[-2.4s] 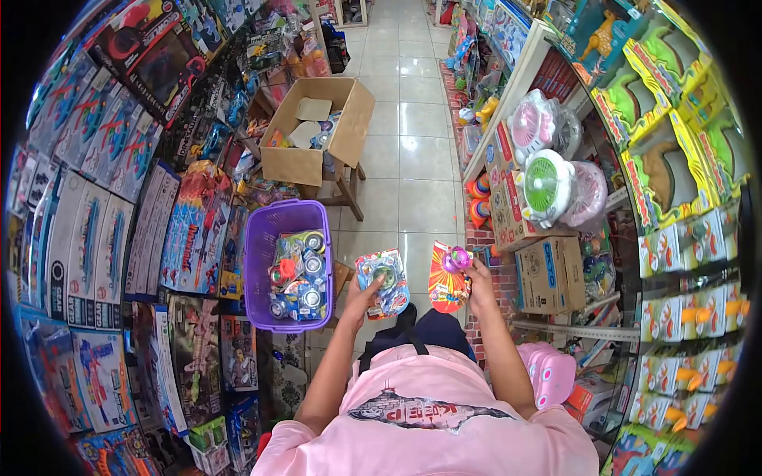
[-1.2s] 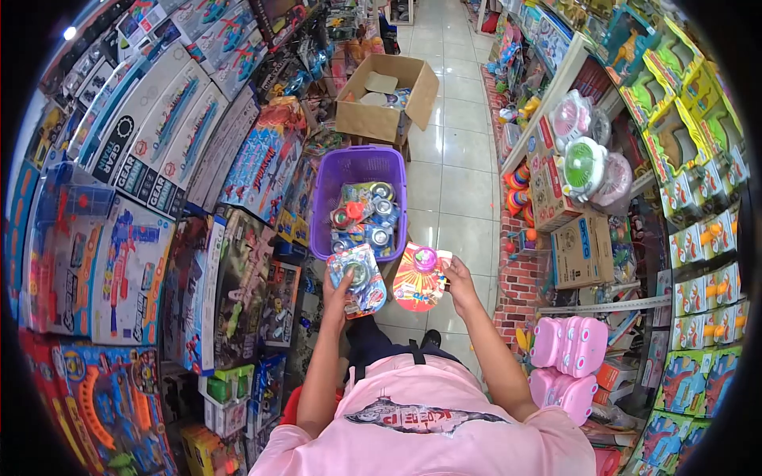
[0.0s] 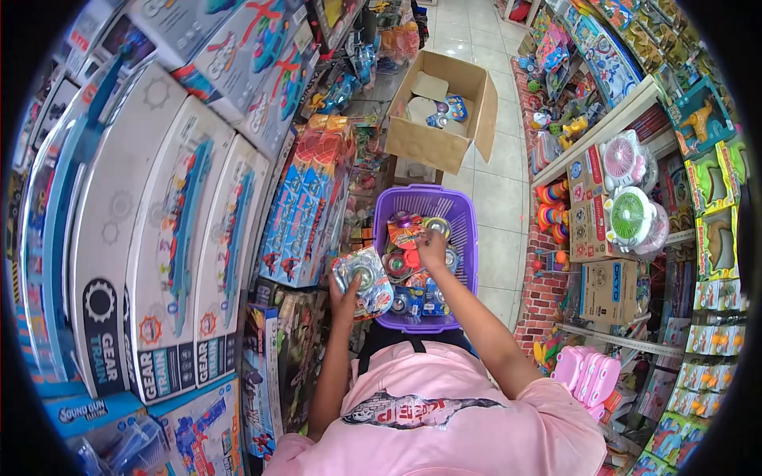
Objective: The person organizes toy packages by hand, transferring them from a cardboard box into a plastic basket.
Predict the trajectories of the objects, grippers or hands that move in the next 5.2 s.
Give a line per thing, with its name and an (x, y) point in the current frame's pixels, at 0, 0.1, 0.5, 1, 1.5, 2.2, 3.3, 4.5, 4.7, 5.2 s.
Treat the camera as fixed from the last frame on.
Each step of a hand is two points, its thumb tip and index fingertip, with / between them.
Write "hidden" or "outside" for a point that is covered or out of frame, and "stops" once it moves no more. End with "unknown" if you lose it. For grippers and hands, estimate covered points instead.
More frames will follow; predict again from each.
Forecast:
multicolored pack with green yo-yo: (363, 282) (374, 273) (429, 228) (439, 231) (438, 230) (438, 230) (438, 230) hidden hidden hidden
left hand: (358, 276)/(344, 264) (364, 264)/(353, 256) (428, 234)/(414, 216) (426, 259)/(424, 245) (365, 337)/(362, 335) (416, 358)/(410, 360) (497, 218)/(492, 220) (432, 130)/(423, 134) (444, 131)/(435, 136) (452, 128)/(445, 134)
right hand: (417, 239)/(427, 229) (412, 244)/(412, 239) (447, 236)/(456, 218) (455, 258)/(448, 241) (498, 322)/(498, 318) (524, 346)/(523, 348) (554, 276)/(552, 276) (447, 76)/(443, 75) (446, 101)/(441, 102) (456, 128)/(452, 128)

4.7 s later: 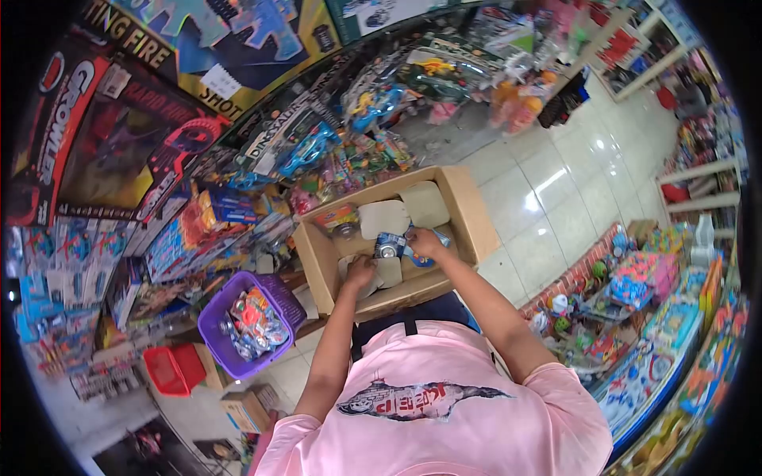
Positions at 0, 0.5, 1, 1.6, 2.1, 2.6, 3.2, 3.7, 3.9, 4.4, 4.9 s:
square blue pack with silver yo-yo: (388, 246) (388, 248) (376, 251) (376, 290) (374, 341) (341, 385) (331, 426) (297, 420) (274, 410) (239, 388) (231, 360)
multicolored yo-yo pack with beige back: (425, 203) (425, 203) (425, 203) (425, 203) (403, 215) (325, 321) (301, 400) (258, 378) (238, 357) (254, 332) (220, 322)
left hand: (376, 263)/(370, 255) (382, 271)/(376, 265) (354, 252)/(368, 244) (363, 296)/(361, 286) (364, 352)/(360, 341) (333, 397)/(329, 386) (326, 437)/(322, 427) (293, 430)/(289, 420) (270, 421)/(267, 411) (233, 397)/(233, 389) (222, 366)/(225, 359)
right hand: (407, 242)/(408, 236) (398, 268)/(401, 262) (400, 267)/(396, 261) (423, 218)/(426, 226) (412, 219)/(418, 223) (347, 310)/(342, 303) (305, 385)/(293, 379) (249, 358)/(255, 367) (226, 339)/(238, 342) (249, 329)/(230, 299) (233, 326)/(222, 309)

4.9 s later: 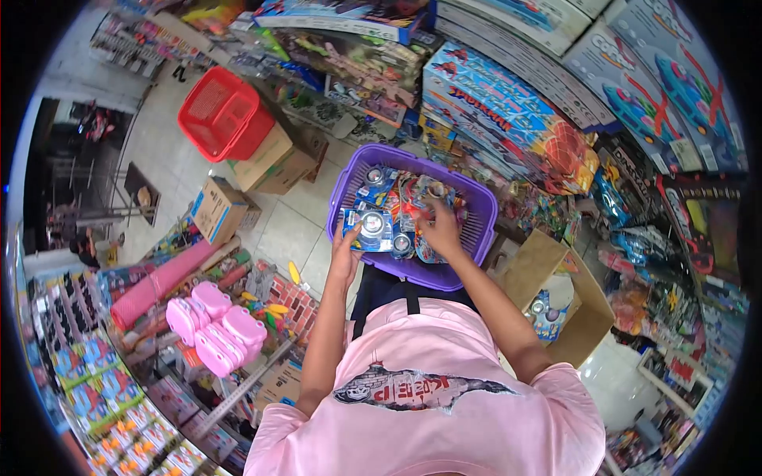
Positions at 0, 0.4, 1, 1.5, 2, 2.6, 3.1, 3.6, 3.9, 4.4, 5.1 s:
square blue pack with silver yo-yo: (368, 230) (402, 211) hidden hidden hidden hidden hidden hidden hidden hidden hidden
square blue pack with silver yo-yo: (539, 306) (539, 306) (539, 306) (539, 306) (539, 306) (539, 306) (539, 306) (542, 305) (574, 314) (558, 324) (482, 344)
left hand: (356, 227)/(354, 216) (390, 223)/(384, 204) (390, 295)/(391, 288) (397, 305)/(391, 301) (431, 323)/(425, 318) (476, 313)/(470, 309) (559, 321)/(563, 310) (538, 310)/(537, 300) (559, 327)/(562, 315) (560, 326)/(553, 316) (484, 346)/(477, 336)
right hand: (421, 214)/(437, 191) (407, 221)/(428, 202) (429, 334)/(434, 337) (411, 390)/(411, 389) (430, 409)/(425, 410) (508, 392)/(508, 391) (573, 329)/(575, 324) (535, 319)/(548, 306) (566, 326)/(582, 310) (570, 335)/(564, 323) (531, 300)/(529, 291)

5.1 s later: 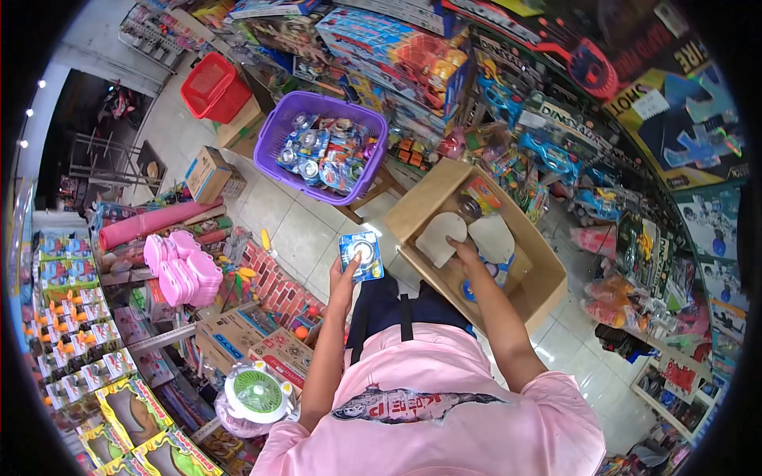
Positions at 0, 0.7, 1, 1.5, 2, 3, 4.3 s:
square blue pack with silver yo-yo: (361, 256) (302, 218) (270, 217) (254, 210) (262, 159) (310, 153) hidden
red-orange yo-yo pack with beige back: (442, 238) (407, 207) (346, 191) (319, 170) (330, 174) (331, 176) (343, 173)
left hand: (359, 256)/(359, 249) (294, 219)/(301, 211) (264, 219)/(270, 212) (248, 211)/(254, 206) (261, 165)/(258, 157) (304, 171)/(299, 150) (335, 237)/(334, 238)
right hand: (446, 237)/(450, 233) (417, 216)/(401, 205) (366, 189)/(357, 183) (328, 177)/(333, 159) (331, 176)/(347, 161) (313, 181)/(339, 165) (400, 346)/(401, 350)

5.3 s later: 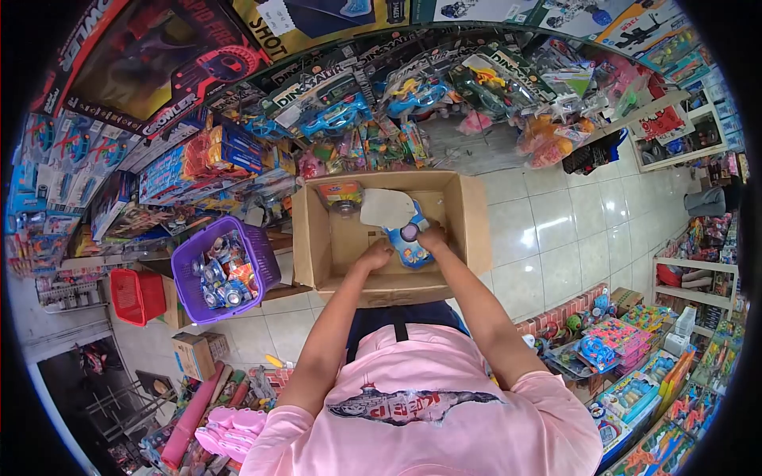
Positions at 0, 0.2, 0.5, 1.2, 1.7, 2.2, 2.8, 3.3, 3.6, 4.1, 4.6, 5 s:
blue pack with purple yo-yo: (411, 238) (409, 245) (423, 235) (299, 248) (295, 281) (313, 331) (257, 367) (246, 378) (239, 377) (216, 370) (193, 314) (189, 276)
orange-yellow pack with silver yo-yo: (343, 199) (343, 199) (343, 199) (343, 199) (348, 205) (359, 252) (263, 316) (236, 324) (203, 308) (206, 301) hidden hidden
left hand: (390, 246)/(383, 239) (402, 249)/(398, 243) (386, 239)/(390, 243) (293, 250)/(288, 244) (289, 285)/(288, 282) (307, 337)/(307, 333) (252, 373)/(253, 368) (242, 383)/(241, 377) (234, 381)/(235, 377) (210, 374)/(211, 371) (183, 318)/(187, 317) (189, 282)/(174, 281)
right hand: (419, 234)/(436, 222) (417, 241)/(427, 232) (436, 236)/(442, 231) (354, 209)/(360, 201) (360, 210)/(366, 206) (366, 238)/(362, 238) (269, 324)/(270, 304) (240, 330)/(239, 310) (209, 313)/(204, 289) (206, 302)/(202, 285) (195, 289)/(188, 274) (197, 266)/(191, 251)

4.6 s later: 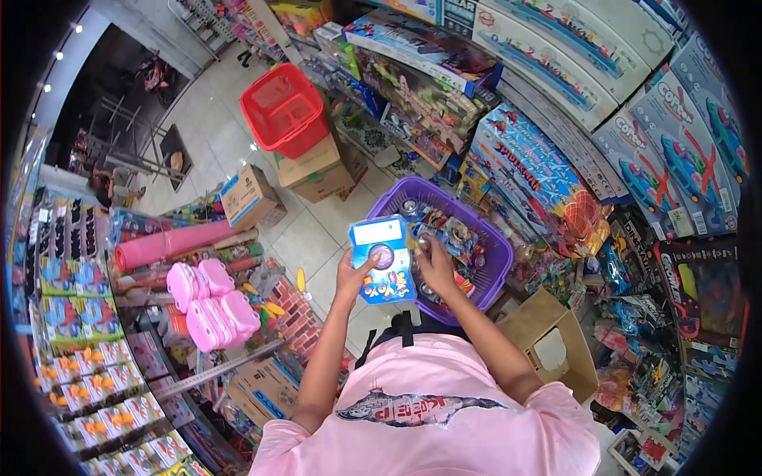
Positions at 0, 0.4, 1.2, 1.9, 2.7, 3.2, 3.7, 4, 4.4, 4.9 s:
blue pack with purple yo-yo: (383, 259) (414, 220) (408, 223) stops
red-orange pack with blue yo-yo: (550, 351) (550, 351) (550, 351) (550, 351) (550, 351) (550, 351) (562, 363) (531, 387) (485, 381) (424, 359)
left hand: (377, 256)/(369, 249) (413, 229)/(390, 199) (368, 277)/(360, 261) (349, 381)/(344, 387) (494, 351)/(494, 346) (547, 358)/(544, 350) (542, 364)/(535, 363) (534, 375)/(542, 372) (485, 379)/(486, 366) (420, 363)/(423, 347)
right hand: (420, 250)/(431, 231) (435, 228)/(445, 210) (446, 281)/(454, 269) (451, 420)/(453, 424) (559, 437)/(559, 435) (563, 372)/(560, 369) (563, 377)/(565, 370) (547, 410)/(551, 405) (507, 411)/(508, 399) (434, 358)/(440, 343)

